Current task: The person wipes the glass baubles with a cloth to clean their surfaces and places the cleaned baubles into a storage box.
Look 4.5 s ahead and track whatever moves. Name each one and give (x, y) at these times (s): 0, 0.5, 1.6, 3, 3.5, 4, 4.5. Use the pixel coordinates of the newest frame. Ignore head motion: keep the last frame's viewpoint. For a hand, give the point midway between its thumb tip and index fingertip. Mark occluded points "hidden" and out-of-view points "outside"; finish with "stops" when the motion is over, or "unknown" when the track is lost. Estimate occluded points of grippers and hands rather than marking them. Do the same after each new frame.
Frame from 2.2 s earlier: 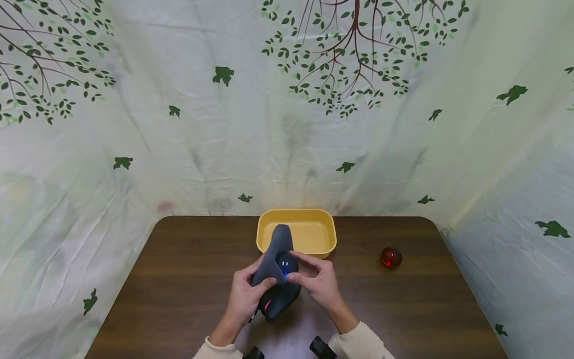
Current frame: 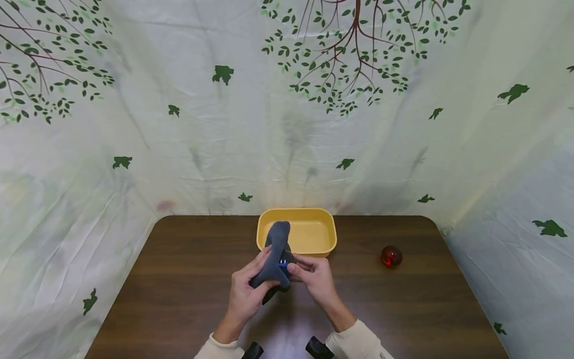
dark grey cloth: (274, 261) (269, 264) (267, 256) (257, 257) (257, 257) (252, 258) (252, 258)
blue glass ball: (286, 263) (290, 263) (290, 266) (305, 237) (302, 238) (273, 242) (273, 242)
left hand: (268, 263) (265, 261) (259, 258) (244, 259) (244, 259) (239, 259) (239, 258)
right hand: (279, 259) (278, 262) (281, 259) (294, 236) (293, 238) (297, 234) (301, 234)

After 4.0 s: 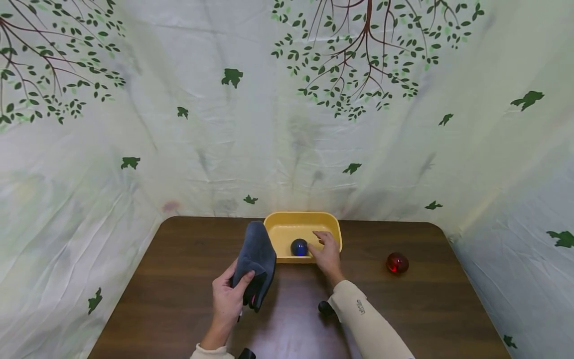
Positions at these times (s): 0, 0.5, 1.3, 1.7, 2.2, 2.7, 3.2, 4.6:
dark grey cloth: (257, 261) (257, 261) (260, 260) (260, 261) (260, 261) (261, 262) (259, 261) (268, 257)
red glass ball: (397, 263) (397, 263) (397, 263) (397, 263) (397, 263) (397, 263) (399, 263) (362, 254)
left hand: (244, 262) (244, 261) (247, 261) (246, 261) (245, 261) (244, 262) (245, 261) (256, 257)
right hand: (302, 238) (306, 238) (332, 237) (363, 236) (386, 248) (387, 255) (387, 259) (352, 249)

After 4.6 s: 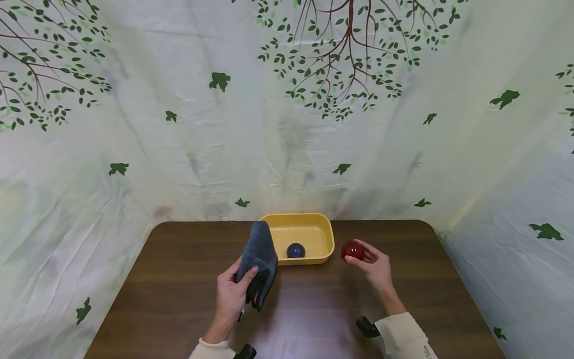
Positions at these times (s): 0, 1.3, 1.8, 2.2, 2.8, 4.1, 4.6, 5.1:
red glass ball: (352, 252) (280, 256) (278, 258) (279, 258) (276, 260) (280, 260) stops
left hand: (248, 259) (259, 258) (258, 256) (258, 259) (255, 259) (261, 261) stops
right hand: (343, 248) (269, 253) (269, 259) (267, 255) (266, 261) (270, 258) stops

